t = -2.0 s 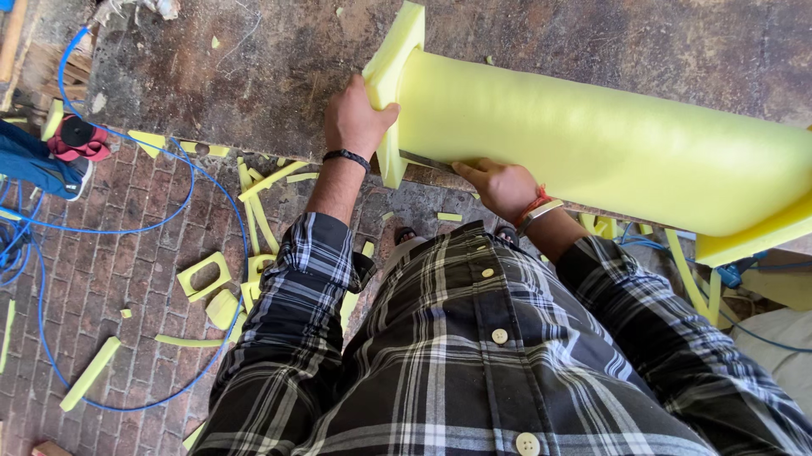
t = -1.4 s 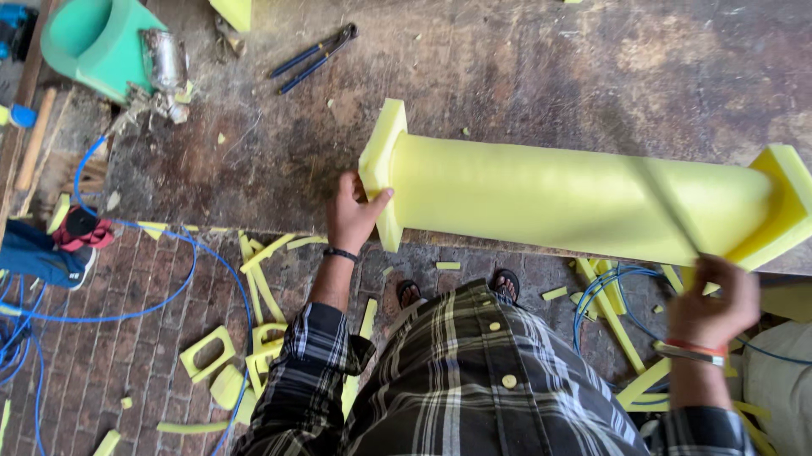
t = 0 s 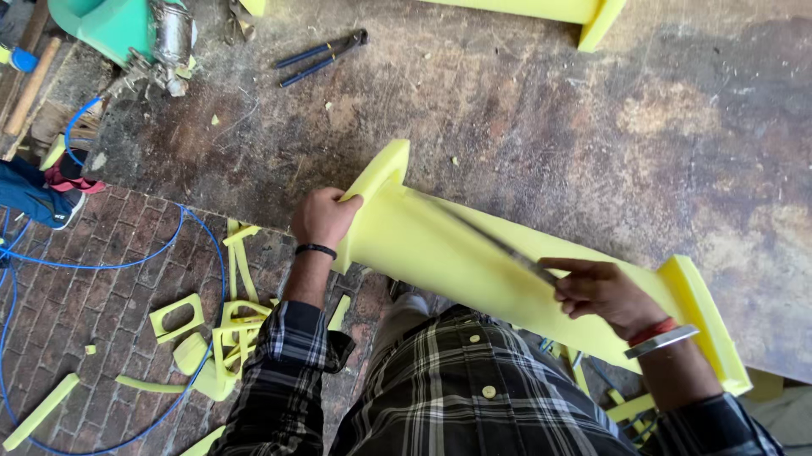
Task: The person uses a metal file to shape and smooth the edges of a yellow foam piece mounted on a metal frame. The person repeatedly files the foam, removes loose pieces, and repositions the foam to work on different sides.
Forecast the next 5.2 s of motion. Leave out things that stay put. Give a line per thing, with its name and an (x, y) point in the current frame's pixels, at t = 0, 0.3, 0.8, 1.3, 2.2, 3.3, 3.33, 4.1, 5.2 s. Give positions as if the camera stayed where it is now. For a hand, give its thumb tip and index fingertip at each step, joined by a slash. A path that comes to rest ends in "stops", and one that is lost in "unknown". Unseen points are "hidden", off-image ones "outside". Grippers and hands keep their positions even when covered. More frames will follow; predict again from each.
yellow foam-covered metal frame: (520, 279) (538, 273) (548, 261) (555, 256) (568, 250) (571, 231) (572, 231) (568, 229) (547, 175)
long flat metal file: (485, 237) (459, 217) (457, 195) (457, 187) (444, 188) (442, 197) (441, 195) (442, 204) (592, 81)
yellow foam ring offcut: (374, 190) (392, 178) (402, 162) (398, 150) (395, 142) (393, 123) (394, 122) (390, 116) (367, 181)
left hand: (357, 200)/(351, 201) (373, 163)/(379, 161) (403, 131)/(400, 139) (396, 151)/(388, 141) (394, 138)/(389, 128) (388, 128)/(380, 90) (389, 127)/(381, 88) (386, 119)/(376, 81) (334, 182)/(331, 172)
right hand: (572, 284)/(556, 266) (533, 257)/(516, 241) (538, 230)/(509, 215) (516, 204)/(498, 202) (503, 216)/(482, 198) (517, 239)/(488, 207) (513, 237)/(485, 205) (515, 233)/(479, 210) (595, 145)/(594, 139)

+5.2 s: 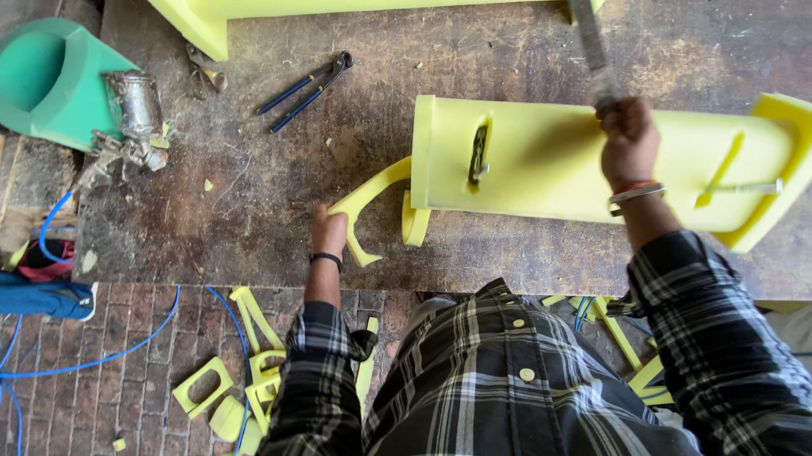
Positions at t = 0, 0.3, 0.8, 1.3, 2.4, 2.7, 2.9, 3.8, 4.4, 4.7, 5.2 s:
yellow foam-covered metal frame: (596, 162) (596, 162) (596, 162) (596, 162) (596, 162) (596, 162) (596, 162) (573, 169) (657, 110) (597, 141) (568, 205)
long flat metal file: (593, 51) (517, 85) (560, 100) (451, 186) (518, 256) (671, 282) (675, 271) (650, 211) outside outside (469, 187)
yellow foam ring offcut: (374, 203) (379, 209) (328, 208) (286, 290) (313, 439) stops
left hand: (340, 212)/(333, 201) (340, 226)/(333, 208) (269, 269)/(249, 251) (280, 395)/(250, 400) (357, 430)/(336, 416) (411, 340)/(395, 319) (453, 306)/(439, 282) (581, 95)/(563, 111) (625, 76)/(585, 84) (558, 176)/(545, 182) (507, 264)/(506, 269)
right hand: (608, 114)/(606, 110) (572, 151)/(572, 149) (577, 196)/(570, 191) (498, 254)/(495, 251) (499, 347)/(498, 334) (567, 335)/(565, 323) (589, 299)/(576, 295) (576, 229)/(568, 220) (722, 108)/(691, 115) (583, 63)/(577, 78) (529, 226)/(526, 228)

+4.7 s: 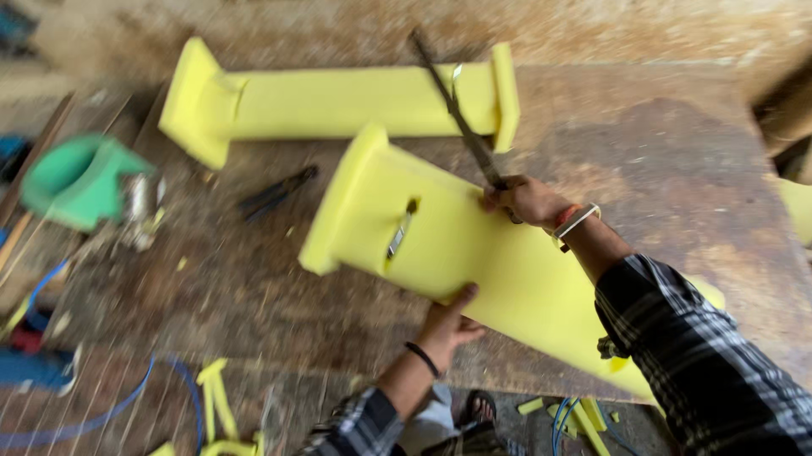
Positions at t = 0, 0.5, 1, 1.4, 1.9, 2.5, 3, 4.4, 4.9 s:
yellow foam-covered metal frame: (501, 260) (494, 313) (494, 313) (502, 318) (499, 317) (496, 317) (489, 315) (479, 311) (476, 315)
long flat metal file: (457, 111) (414, 291) (399, 329) (397, 322) (384, 298) (376, 303) (386, 330) (375, 337) (376, 348)
left hand: (475, 287)/(476, 291) (449, 368)/(453, 374) (322, 354)/(324, 348) (363, 333)/(358, 315) (362, 334)/(354, 315) (350, 333)/(342, 319) (343, 335)/(331, 328) (328, 345)/(321, 349) (325, 342)/(319, 346)
right hand: (492, 196)/(493, 207) (466, 331)/(468, 333) (434, 398)/(432, 377) (415, 379)/(419, 351) (409, 351)/(410, 336) (412, 352)/(406, 341) (423, 360)/(411, 340) (434, 344)/(410, 333) (431, 351)/(409, 341)

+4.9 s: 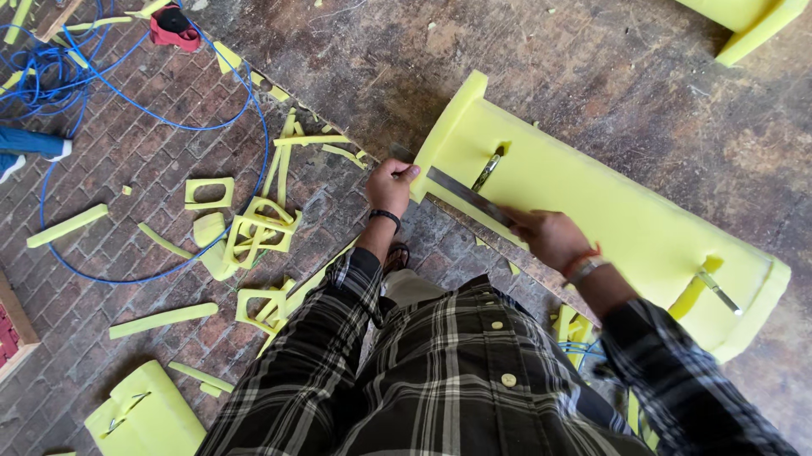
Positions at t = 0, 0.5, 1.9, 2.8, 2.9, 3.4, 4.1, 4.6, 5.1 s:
yellow foam-covered metal frame: (599, 222) (600, 230) (561, 273) (551, 255) (554, 256) (563, 267) (572, 279) (579, 272) (577, 272)
long flat metal file: (467, 196) (513, 219) (565, 226) (476, 160) (488, 168) (485, 171) (479, 180) (471, 187) (451, 178)
left hand: (419, 164)/(412, 165) (420, 163)/(412, 162) (428, 124)/(414, 95) (429, 98)/(420, 83) (434, 97)/(425, 81) (438, 96)/(427, 79) (416, 135)/(404, 119) (420, 125)/(409, 112) (420, 119)/(411, 105)
right hand: (516, 231)/(503, 209) (580, 265)/(575, 237) (642, 321)/(634, 298) (531, 210)/(521, 194) (534, 209)/(523, 193) (525, 215)/(521, 197) (511, 222)/(509, 201) (501, 230)/(499, 206) (487, 222)/(480, 201)

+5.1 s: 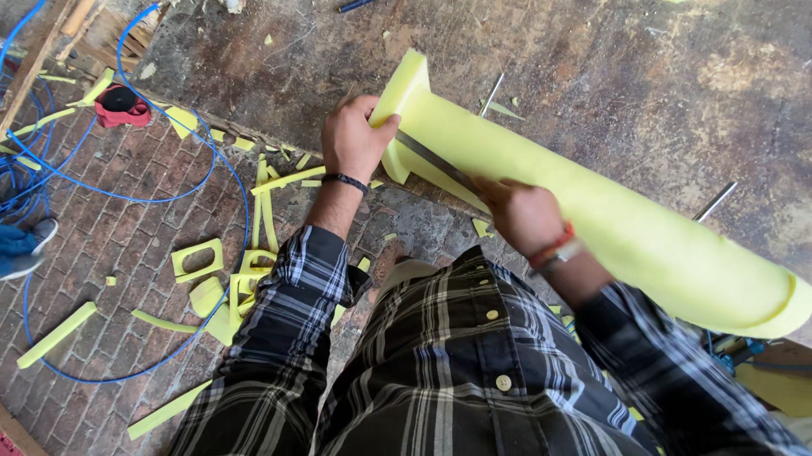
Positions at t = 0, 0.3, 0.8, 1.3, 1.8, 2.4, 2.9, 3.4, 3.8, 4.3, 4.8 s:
yellow foam-covered metal frame: (590, 222) (589, 215) (592, 212) (592, 203) (592, 206) (603, 202) (597, 210) (595, 215) (601, 206) (620, 186) (578, 252)
long flat metal file: (441, 165) (452, 179) (455, 179) (456, 179) (447, 184) (741, 208) outside outside outside outside (772, 226)
left hand: (394, 117)/(381, 106) (396, 115)/(383, 105) (415, 113)/(395, 88) (426, 108)/(407, 76) (426, 108)/(408, 78) (418, 100)/(399, 80) (403, 119)/(392, 91) (416, 78)/(408, 64) (353, 125)/(386, 128) (400, 116)/(402, 116) (399, 142)/(387, 154)
right hand: (489, 197)/(476, 179) (494, 207)/(478, 189) (507, 217)/(491, 197) (507, 212)/(487, 193) (491, 212)/(472, 194) (722, 293)/(722, 288) outside outside outside outside outside/(811, 291)

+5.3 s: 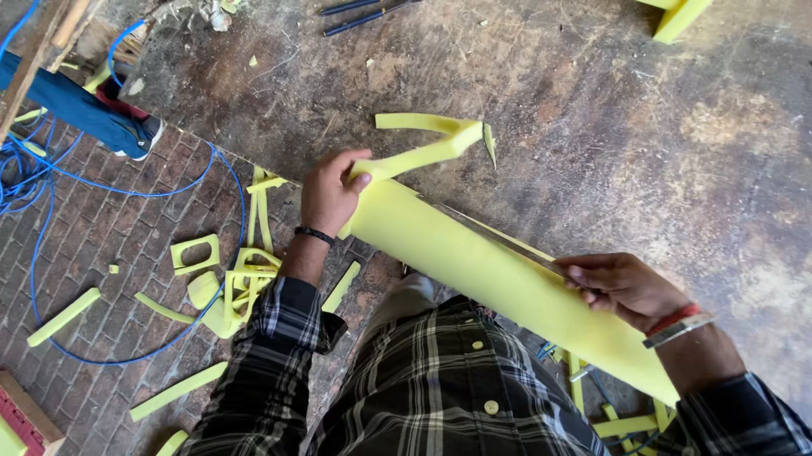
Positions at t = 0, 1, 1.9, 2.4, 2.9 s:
yellow foam-covered metal frame: (520, 291) (527, 277) (548, 289) (555, 285) (560, 283)
long flat metal file: (497, 238) (438, 209) (444, 215) (440, 216) (421, 219)
left hand: (368, 176)/(366, 154) (376, 162)/(376, 160) (373, 148)/(375, 147) (367, 133)/(369, 131) (354, 125)/(354, 123)
right hand: (584, 274)/(565, 265) (505, 234)/(490, 229) (504, 244)/(491, 231) (492, 246)/(485, 229) (473, 257)/(469, 240)

